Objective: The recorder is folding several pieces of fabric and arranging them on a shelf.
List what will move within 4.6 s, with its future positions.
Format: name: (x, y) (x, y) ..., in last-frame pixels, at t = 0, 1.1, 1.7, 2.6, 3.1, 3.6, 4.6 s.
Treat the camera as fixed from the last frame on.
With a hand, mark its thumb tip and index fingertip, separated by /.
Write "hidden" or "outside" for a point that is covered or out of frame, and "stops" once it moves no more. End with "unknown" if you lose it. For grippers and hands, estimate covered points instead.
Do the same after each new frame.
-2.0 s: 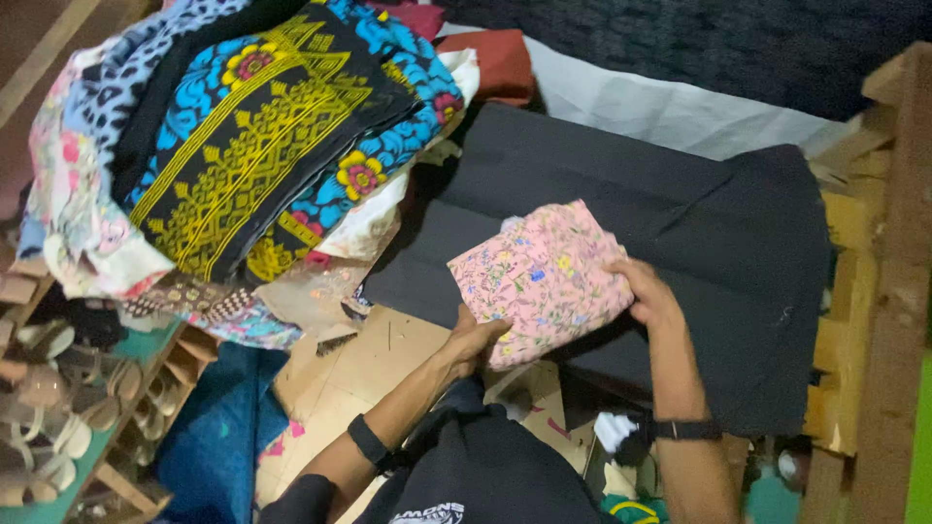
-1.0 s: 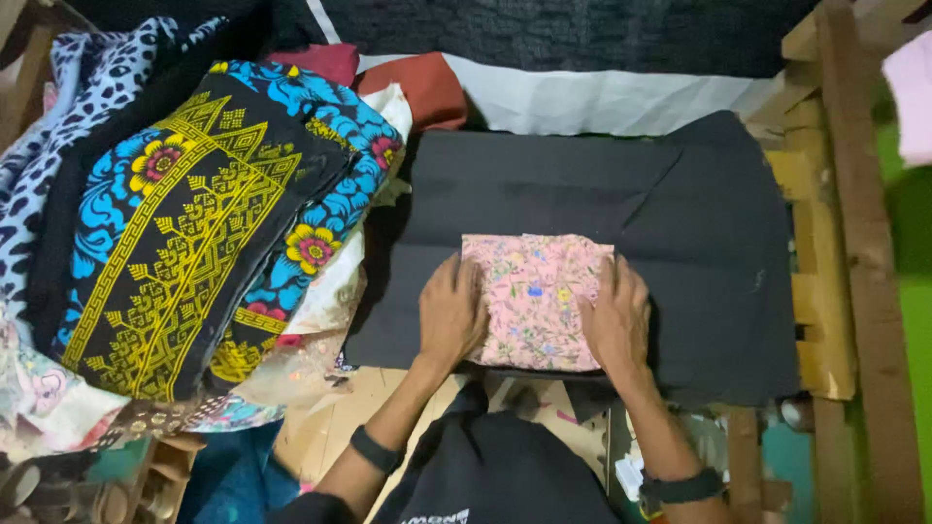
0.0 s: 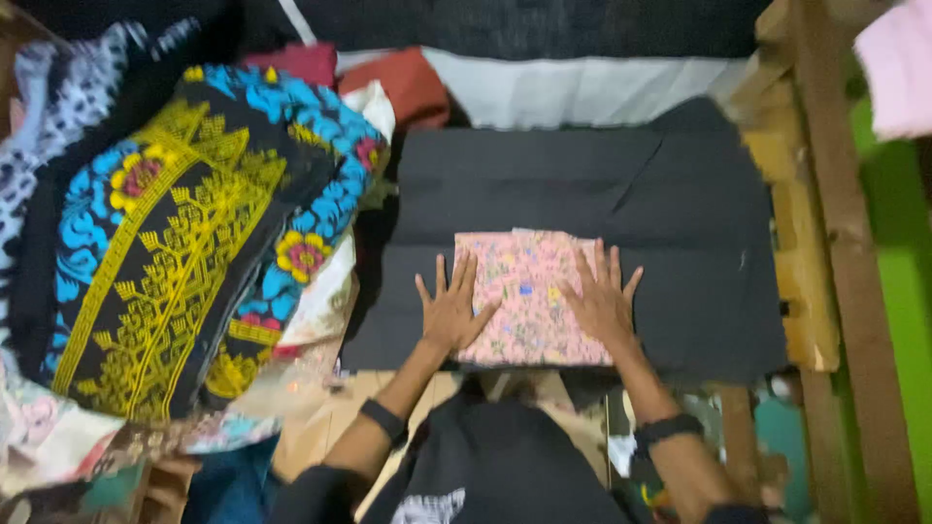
pink floral fabric: (529, 297) (544, 288) (535, 284) (530, 311) (525, 280) (518, 274) (517, 268)
left hand: (500, 302)/(471, 255) (524, 253)/(505, 254) (508, 257)/(506, 243) (477, 357)/(502, 314) (482, 295)/(464, 270) (462, 251)/(456, 256) (502, 265)/(495, 233)
right hand: (561, 286)/(580, 248) (602, 304)/(611, 280) (587, 269)/(577, 253) (583, 348)/(558, 314) (561, 292)/(584, 261) (559, 252)/(574, 247) (543, 243)/(548, 220)

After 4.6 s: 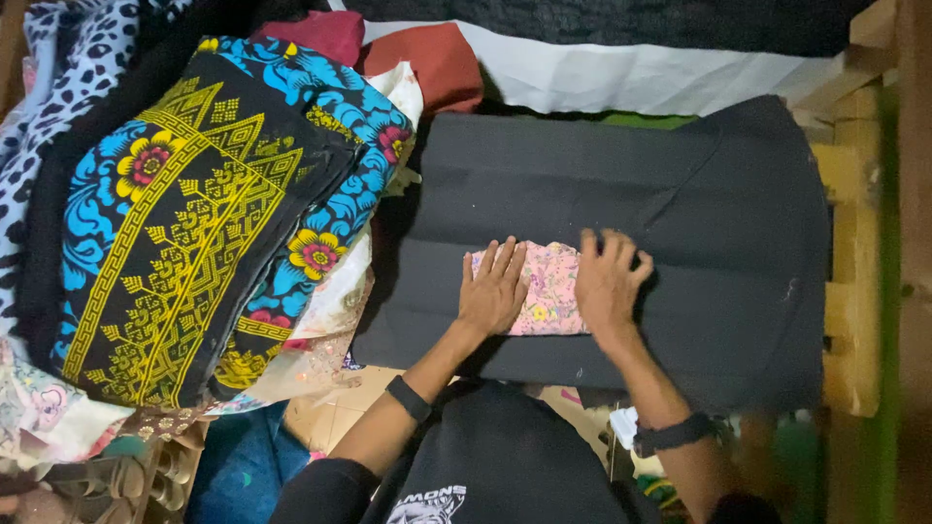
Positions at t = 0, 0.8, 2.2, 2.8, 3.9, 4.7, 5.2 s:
pink floral fabric: (542, 288) (541, 289) (568, 273) (600, 318) outside hidden hidden
left hand: (526, 283)/(521, 247) (519, 285)/(504, 244) (541, 297)/(539, 260) (511, 243)/(549, 274) outside unknown
right hand: (573, 264)/(581, 240) (566, 281)/(590, 245) (617, 286)/(599, 260) (673, 345)/(676, 307) outside unknown

